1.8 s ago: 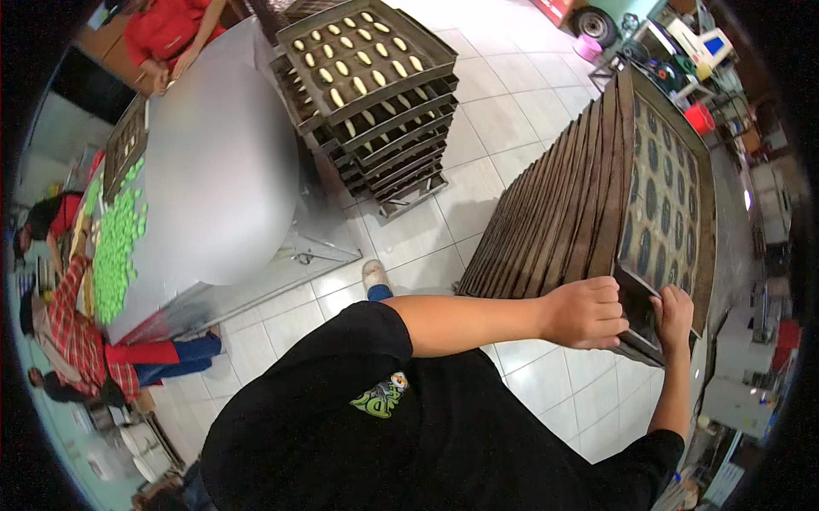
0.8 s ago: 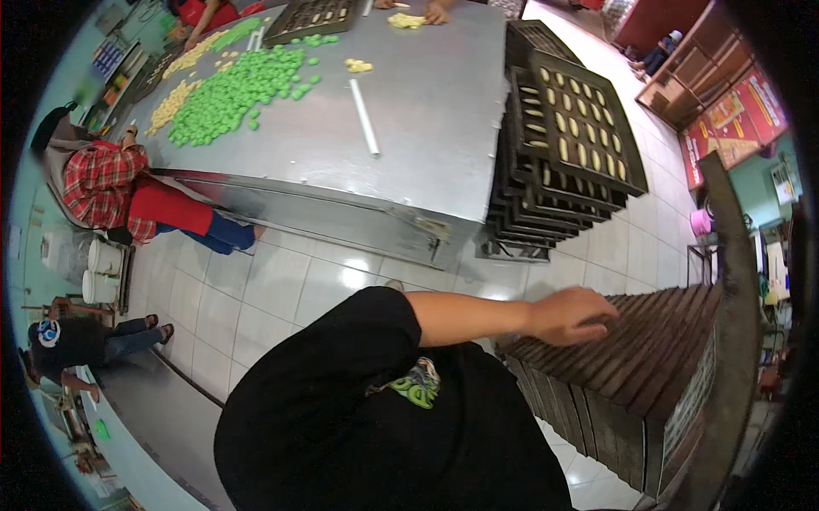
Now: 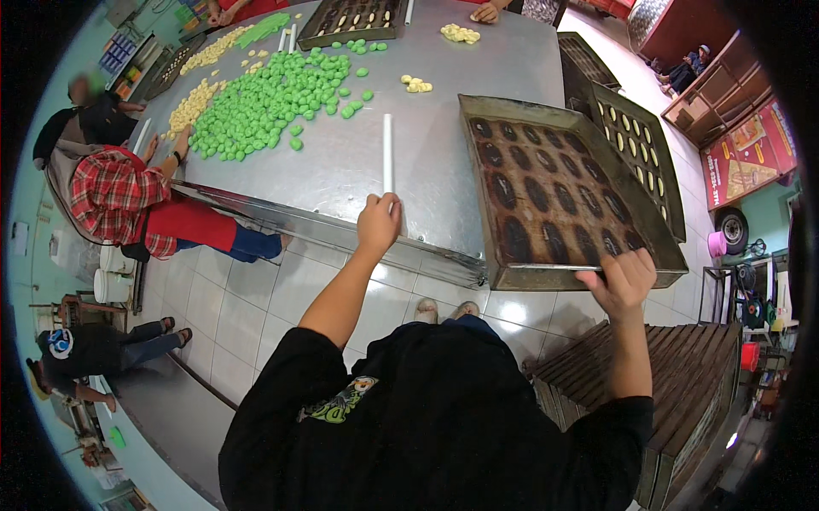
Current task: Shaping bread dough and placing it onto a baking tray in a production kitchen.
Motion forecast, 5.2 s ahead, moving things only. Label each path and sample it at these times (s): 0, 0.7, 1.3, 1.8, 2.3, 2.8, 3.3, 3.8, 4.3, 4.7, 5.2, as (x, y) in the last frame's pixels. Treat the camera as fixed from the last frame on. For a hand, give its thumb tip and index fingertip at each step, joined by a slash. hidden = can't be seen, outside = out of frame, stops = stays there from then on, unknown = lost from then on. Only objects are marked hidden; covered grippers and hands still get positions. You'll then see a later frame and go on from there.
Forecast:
dark metal baking tray with oval marks: (558, 192) (519, 184) (512, 171) stops
white rolling pin: (388, 160) (419, 146) (537, 206) (498, 212) (413, 154) (407, 150) (383, 181) (385, 170) (378, 189) (418, 149) (418, 149)
yellow dough piece: hidden hidden (405, 83) (391, 112) (383, 171) (386, 176) (379, 177) (386, 183) (383, 175) (388, 173) (380, 176)
left hand: (397, 206)/(394, 201) (420, 207)/(418, 190) (414, 102)/(418, 92) (390, 119)/(395, 105) (384, 185)/(386, 157) (390, 189)/(392, 170) (367, 200)/(375, 180) (380, 161)/(380, 136) (365, 226)/(361, 181) (387, 209)/(391, 150) (343, 214)/(342, 181)
right hand: (571, 276)/(603, 267) (535, 284)/(547, 267) (515, 233)/(513, 236) (469, 251)/(472, 254) (429, 209)/(440, 199) (431, 196)/(440, 188) (410, 220)/(418, 209) (401, 168)/(422, 144) (408, 214)/(417, 195) (381, 176)/(403, 151) (356, 181)/(382, 152)

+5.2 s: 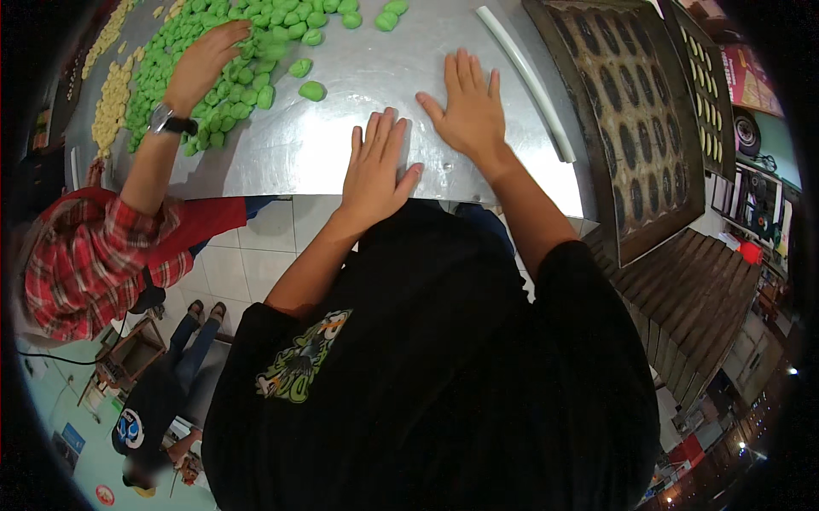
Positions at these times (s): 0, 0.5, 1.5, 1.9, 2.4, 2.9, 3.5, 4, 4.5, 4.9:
white rolling pin: (532, 80) (532, 80) (532, 80) (532, 80) (524, 88) (487, 81) (496, 96) (473, 131) (473, 153) (545, 97)
yellow dough piece: (466, 108) (459, 119) (539, 30) (562, 31) stops
yellow dough piece: hidden hidden hidden hidden outside (428, 64) (468, 134) (459, 130) (465, 122) (465, 123)
yellow dough piece: hidden hidden hidden hidden outside (488, 27) stops
left hand: (422, 168)/(406, 120) (411, 163)/(392, 117) (388, 154)/(371, 125) (465, 50)/(461, 29) outside (432, 71)/(425, 56) (464, 153)/(468, 118) (443, 117)/(438, 80) (454, 187)/(447, 138) (477, 156)/(447, 76)
right hand: (424, 113)/(455, 67) (430, 57)/(438, 38) (545, 37)/(550, 31) (559, 39)/(569, 29) (538, 161)/(548, 125) (519, 136)/(519, 115) (531, 155)/(531, 133) (490, 121)/(511, 81) (502, 168)/(511, 136) (510, 143)/(530, 109)

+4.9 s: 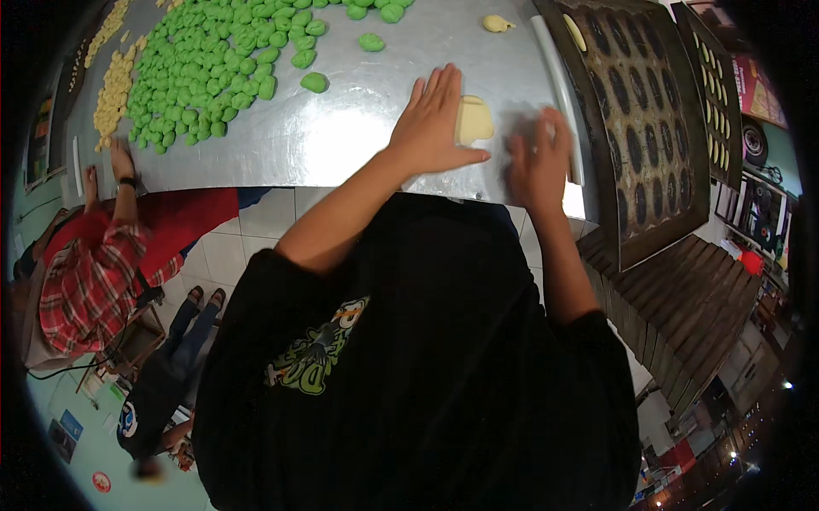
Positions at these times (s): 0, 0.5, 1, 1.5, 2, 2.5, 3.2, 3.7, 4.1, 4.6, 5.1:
white rolling pin: (562, 96) (562, 96) (562, 96) (562, 96) (562, 96) (562, 96) (520, 96) (481, 110) (479, 112) (563, 82) (563, 82)
yellow dough piece: (472, 119) (474, 135) (470, 134) (467, 133) (615, 74) (594, 87) (601, 88) stops
yellow dough piece: (495, 23) (495, 23) (495, 23) (495, 23) (495, 23) (495, 23) (485, 112) (475, 108) (471, 96) (471, 100) (472, 126)
left hand: (484, 152)/(456, 71) (442, 200)/(448, 150) (403, 146)/(379, 101) (410, 138)/(377, 94) (482, 106)/(464, 65) (491, 37)/(482, 14) (472, 139)/(485, 105) (457, 96)/(445, 58) (462, 115)/(438, 65) (482, 131)/(446, 52) (441, 163)/(412, 105)
right hand: (518, 141)/(539, 107) (469, 191)/(494, 143) (422, 181)/(443, 132) (481, 133)/(478, 114) (605, 102)/(619, 93) (586, 95)/(601, 76) (550, 158)/(556, 127) (485, 98)/(504, 59) (483, 108)/(498, 70) (500, 106)/(499, 67) (464, 153)/(481, 102)

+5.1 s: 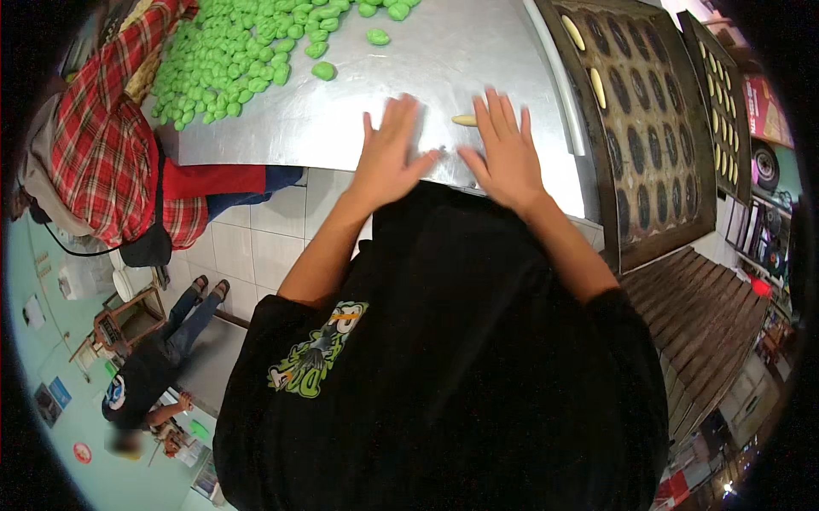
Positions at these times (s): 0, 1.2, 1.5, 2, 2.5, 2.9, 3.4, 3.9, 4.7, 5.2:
white rolling pin: (561, 74) (561, 74) (561, 74) (561, 74) (545, 68) (526, 118) (539, 93) (473, 132) (521, 83) (546, 80)
yellow dough piece: (467, 120) (594, 102) (618, 150) (596, 147) (614, 151) stops
yellow dough piece: outside outside outside outside outside outside (475, 123) (468, 120) (467, 111) (458, 122)
left hand: (437, 157)/(411, 100) (480, 118)/(465, 74) (592, 107)/(604, 89) (582, 125)/(585, 125) outside outside (482, 158)/(487, 120) (449, 138)/(441, 95) (464, 187)/(431, 108) (459, 191)/(449, 118)
right hand: (460, 147)/(477, 98) (569, 132)/(576, 123) (618, 173)/(627, 159) (596, 167)/(601, 159) (535, 129)/(546, 98) (538, 189)/(555, 153) (549, 160)/(559, 135) (487, 139)/(501, 98) (536, 137)/(541, 114) (456, 166)/(474, 121)

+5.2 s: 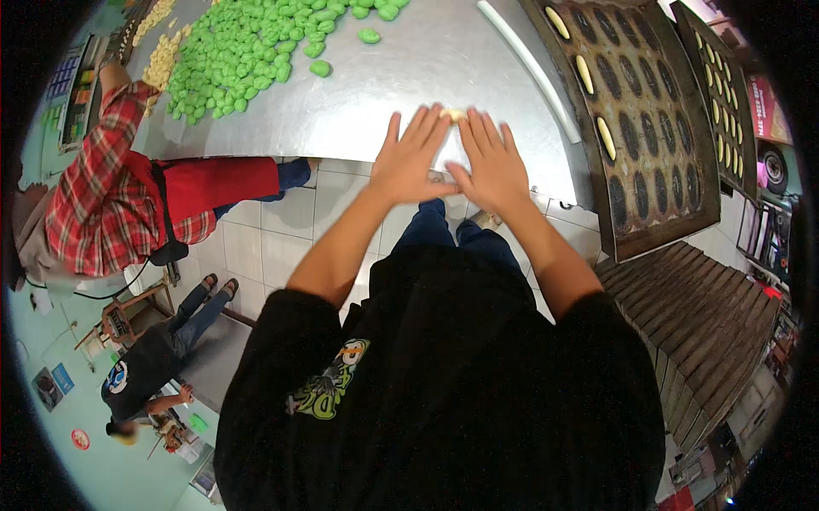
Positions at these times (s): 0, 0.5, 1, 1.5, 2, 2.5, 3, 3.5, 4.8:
yellow dough piece: (453, 115) (457, 118) (460, 121) (540, 126) (628, 208) (603, 202) (609, 198) (622, 194) hidden
left hand: (456, 183)/(445, 111) (398, 135)/(369, 96) (400, 134)/(372, 94) (406, 118)/(385, 86) (623, 184)/(635, 169) (594, 193)/(600, 194) (595, 192)/(597, 191) (565, 152)/(557, 147) outside
right hand: (452, 158)/(469, 114) (433, 163)/(452, 119) (472, 102)/(473, 91) (545, 140)/(548, 125) (623, 238)/(626, 234) (601, 214)/(607, 205) (603, 214)/(611, 207) (604, 184)/(603, 162) (542, 137)/(565, 104)

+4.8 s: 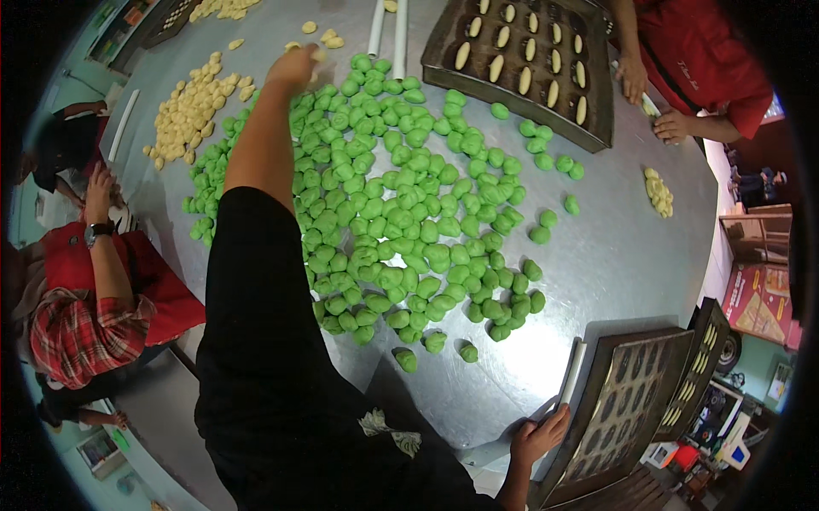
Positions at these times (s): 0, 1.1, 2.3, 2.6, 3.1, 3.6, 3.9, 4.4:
white rolling pin: (569, 383) (546, 442) (508, 435) (554, 413) (538, 449) stops
yellow dough piece: hidden (524, 364) (506, 398) (503, 403) hidden hidden hidden (490, 412)
small clump of yellow dough pieces: (311, 54) (566, 344) stops
left hand: (313, 63)/(313, 49) (509, 375)/(521, 354) (488, 413)/(497, 379) (479, 436)/(492, 392) (475, 431)/(502, 394) (447, 400)/(455, 370) (450, 401)/(457, 371) (457, 412)/(466, 385)
right hand: (535, 424)/(566, 406) (526, 461)/(538, 440) (503, 404)/(534, 385) (533, 414)/(555, 400) (475, 418)/(511, 393) (458, 406)/(498, 379) (458, 394)/(496, 362) (500, 416)/(504, 408)

